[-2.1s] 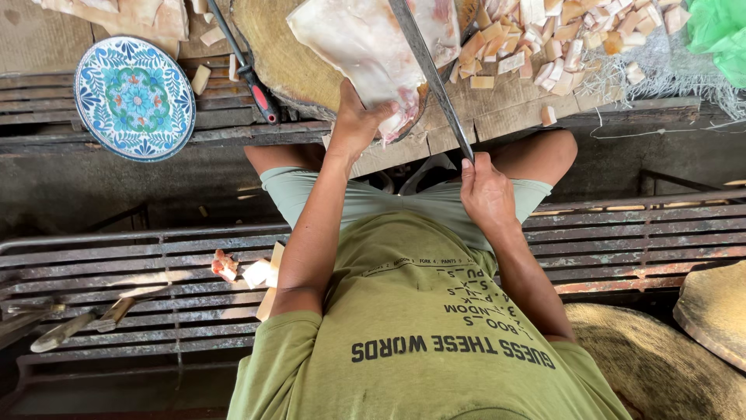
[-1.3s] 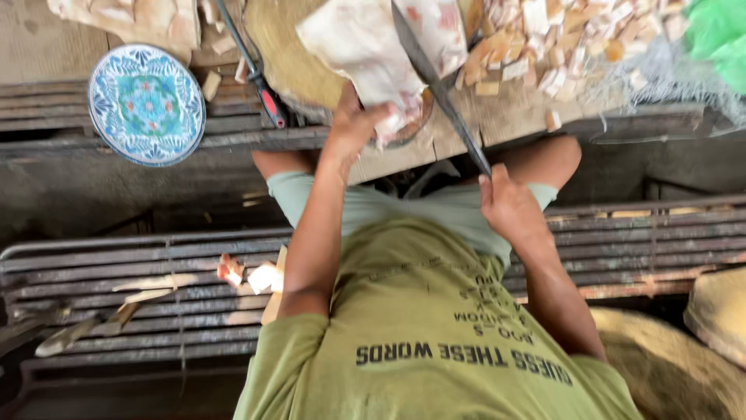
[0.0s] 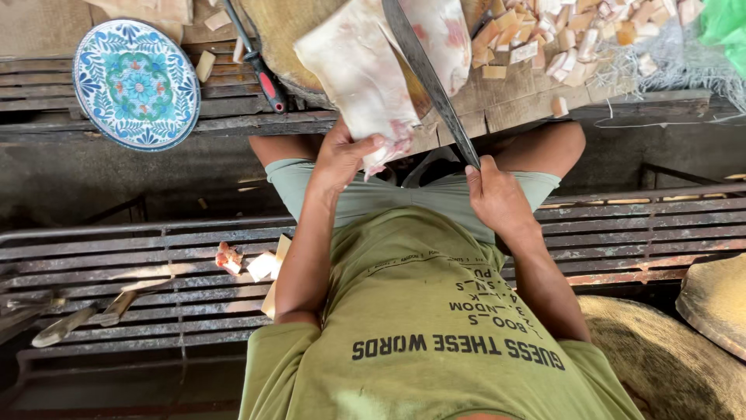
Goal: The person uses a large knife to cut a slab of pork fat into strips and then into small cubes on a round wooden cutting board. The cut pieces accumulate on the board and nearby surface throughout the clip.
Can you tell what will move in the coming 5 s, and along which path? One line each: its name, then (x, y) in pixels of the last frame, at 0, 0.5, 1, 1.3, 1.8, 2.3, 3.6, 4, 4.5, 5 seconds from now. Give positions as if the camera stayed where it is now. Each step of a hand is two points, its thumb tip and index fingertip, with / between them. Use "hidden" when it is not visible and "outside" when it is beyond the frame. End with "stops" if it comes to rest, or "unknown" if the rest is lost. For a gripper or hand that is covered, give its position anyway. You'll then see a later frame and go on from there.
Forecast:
large knife: (444, 107) (423, 91) (428, 79) (441, 84) (503, 79) (500, 70) (528, 70) (481, 78) (475, 64) (456, 66)
pork fat slab with red stamp: (361, 79) (366, 94) (370, 89) (344, 97) (359, 11) (347, 5) outside stops
pork fat piece with pink patches: (443, 42) (438, 47) (452, 28) (452, 28) (452, 28) (448, 22) outside (383, 73) (378, 76) (372, 76)
left hand: (381, 140)/(377, 112) (387, 159)/(388, 135) (388, 159)/(393, 139) (341, 122)/(343, 88) (411, 72)/(400, 62) outside outside (323, 73)/(321, 67) (321, 77)/(318, 75) (320, 84)/(316, 77)
right hand: (471, 175)/(482, 180) (450, 148)/(461, 152) (451, 146)/(462, 146) (464, 153)/(467, 164) (492, 138)/(484, 143) (492, 135)/(480, 142) (510, 136)/(535, 99) (489, 153)/(507, 112) (496, 146)/(510, 105) (479, 153)/(483, 111)

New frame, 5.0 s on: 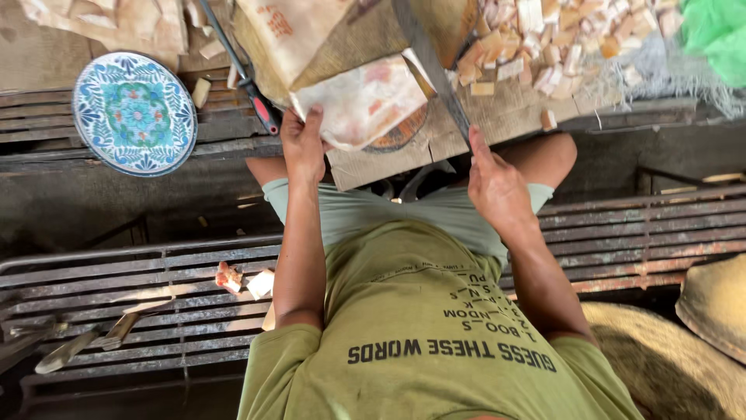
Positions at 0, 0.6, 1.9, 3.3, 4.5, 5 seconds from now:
large knife: (443, 87) (418, 103) (431, 106) (603, 110) (566, 102) (411, 106)
pork fat piece with pink patches: (364, 100) (367, 106) (354, 109) (372, 92) (379, 100) (371, 106)
left hand: (314, 110)/(310, 103) (338, 113)/(330, 100) (332, 118)/(318, 108) (348, 108)/(331, 84) (358, 112)/(335, 88) (358, 112)/(346, 96)
right hand: (472, 168)/(472, 129) (452, 175)/(449, 134) (459, 176)/(464, 142) (502, 162)/(526, 154) (516, 171)/(560, 150) (446, 175)/(445, 139)

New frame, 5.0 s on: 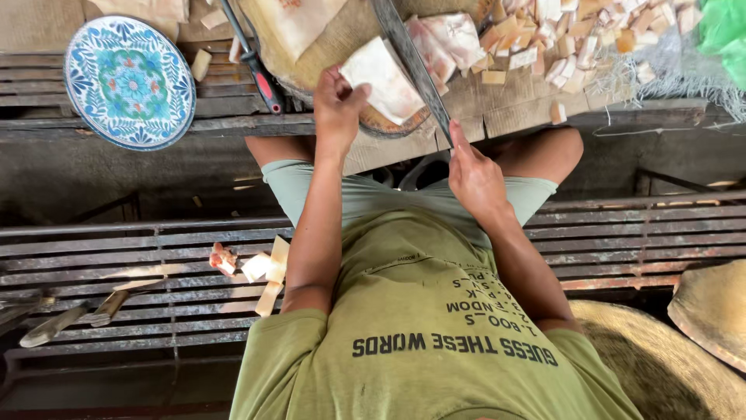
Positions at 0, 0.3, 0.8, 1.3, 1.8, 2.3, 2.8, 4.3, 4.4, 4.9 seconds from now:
large knife: (424, 84) (427, 87) (426, 94) (408, 100) (413, 106) (397, 81) (504, 94) (490, 89) (495, 90) (495, 92)
pork fat piece with pink patches: (382, 82) (375, 83) (365, 81) (375, 85) (386, 95) (356, 75) hidden hidden hidden hidden
white pork fat strip: hidden hidden hidden (415, 62) (415, 62) (415, 62) (424, 62) (383, 15) (383, 15) outside
left hand: (367, 87)/(356, 70) (361, 89)/(349, 73) (353, 90)/(340, 74) (361, 90)/(334, 67) (358, 96)/(326, 69) (348, 58)/(331, 56) (396, 109)/(440, 14) unknown
right hand: (455, 159)/(457, 121) (461, 163)/(465, 127) (463, 174)/(463, 136) (447, 166)/(444, 127) (459, 169)/(454, 133) (433, 148)/(430, 104) (499, 155)/(516, 113) (486, 153)/(505, 116) stops

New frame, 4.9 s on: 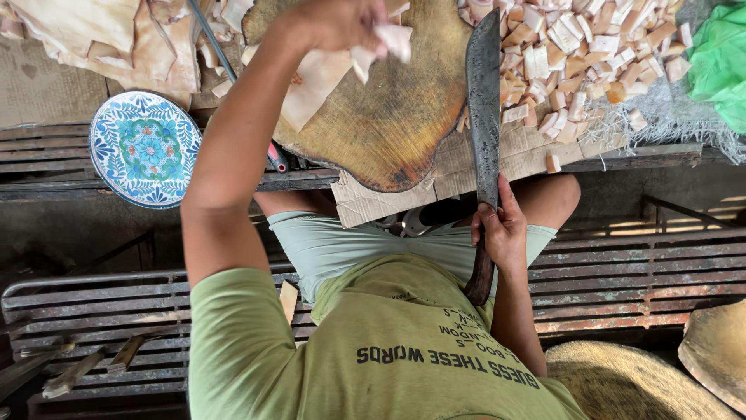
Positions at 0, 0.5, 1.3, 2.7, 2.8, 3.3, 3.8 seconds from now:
large knife: (486, 149) (480, 150) (486, 152) (579, 142) (441, 134) (435, 144) (487, 140)
pork fat slab with red stamp: (310, 84) (305, 67) (303, 49) (368, 138) (364, 138) (360, 144) (355, 142)
white pork fat strip: (385, 44) (356, 9) hidden hidden hidden hidden hidden
left hand: (380, 58)/(375, 36) (295, 82)/(252, 74) (316, 60)/(321, 48) (320, 177)/(332, 171) stops
right hand: (483, 208)/(500, 173) (478, 208)/(492, 171) (481, 210)/(497, 174) (508, 197)/(514, 194) (477, 200)/(475, 171) (461, 208)/(462, 174) (493, 207)/(512, 182)

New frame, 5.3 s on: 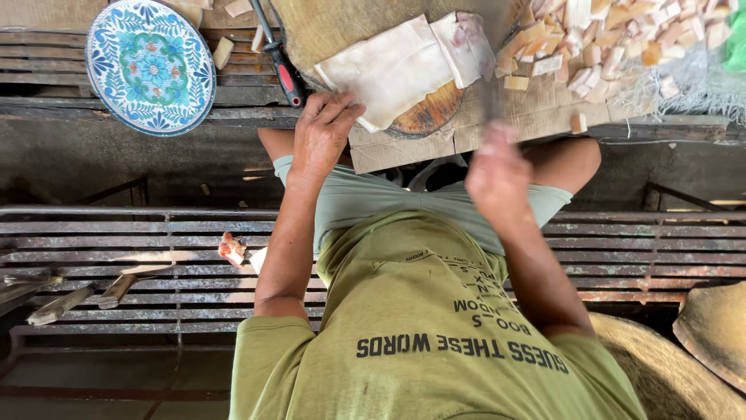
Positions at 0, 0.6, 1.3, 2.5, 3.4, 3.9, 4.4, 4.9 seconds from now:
large knife: (494, 82) (425, 82) (429, 80) (403, 100) (528, 96) (528, 101) (527, 100) (529, 106)
pork fat slab with red stamp: (385, 72) (386, 64) (375, 69) outside stops
pork fat strip with pink meat: (476, 44) (476, 44) (476, 44) (476, 44) (476, 44) (476, 44) (476, 44) outside
bunch of pork fat strips: hidden hidden (430, 44) (430, 44) (430, 44) (459, 32) (451, 21) outside
left hand: (346, 117)/(356, 104) (360, 111)/(365, 100) (358, 113)/(365, 102) (348, 95)/(325, 69) unknown
right hand: (488, 154)/(498, 122) (454, 161)/(457, 121) (462, 163)/(463, 122) (445, 166)/(435, 127) (511, 151)/(540, 113) (511, 155)/(537, 120) stops

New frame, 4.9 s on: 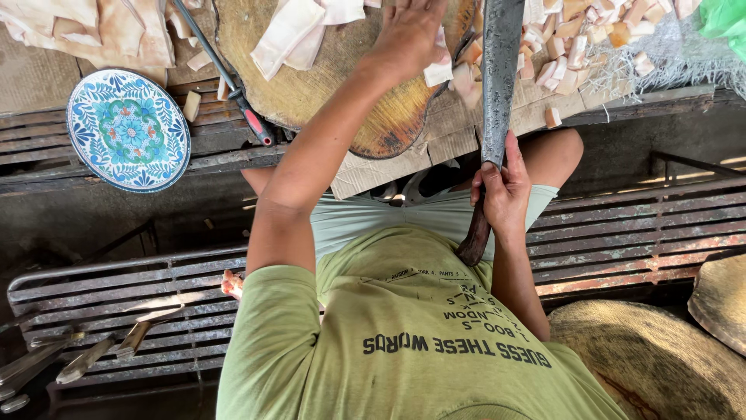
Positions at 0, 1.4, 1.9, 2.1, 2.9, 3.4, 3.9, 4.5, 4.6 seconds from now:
large knife: (495, 114) (507, 105) (438, 101) (535, 109) (433, 105) (423, 118) (416, 136) (480, 103) (472, 111)
pork fat strip with pink meat: (443, 49) (442, 73) (399, 91) (401, 90) (403, 87) (402, 91) (396, 90) hidden hidden
left hand: (448, 45)/outside (422, 73)/(441, 65) (363, 105)/(383, 91) (364, 106)/(382, 93) (371, 100)/(392, 87) (382, 98)/(381, 90) (302, 44)/(283, 7) (316, 35)/(304, 21) (325, 38)/(315, 28)
right hand: (488, 166)/(511, 129) (495, 164)/(521, 124) (465, 173)/(469, 136) (506, 175)/(538, 154) (463, 178)/(462, 140) (462, 192)/(456, 155) (460, 202)/(457, 169) (488, 164)/(502, 131) (480, 167)/(492, 132)

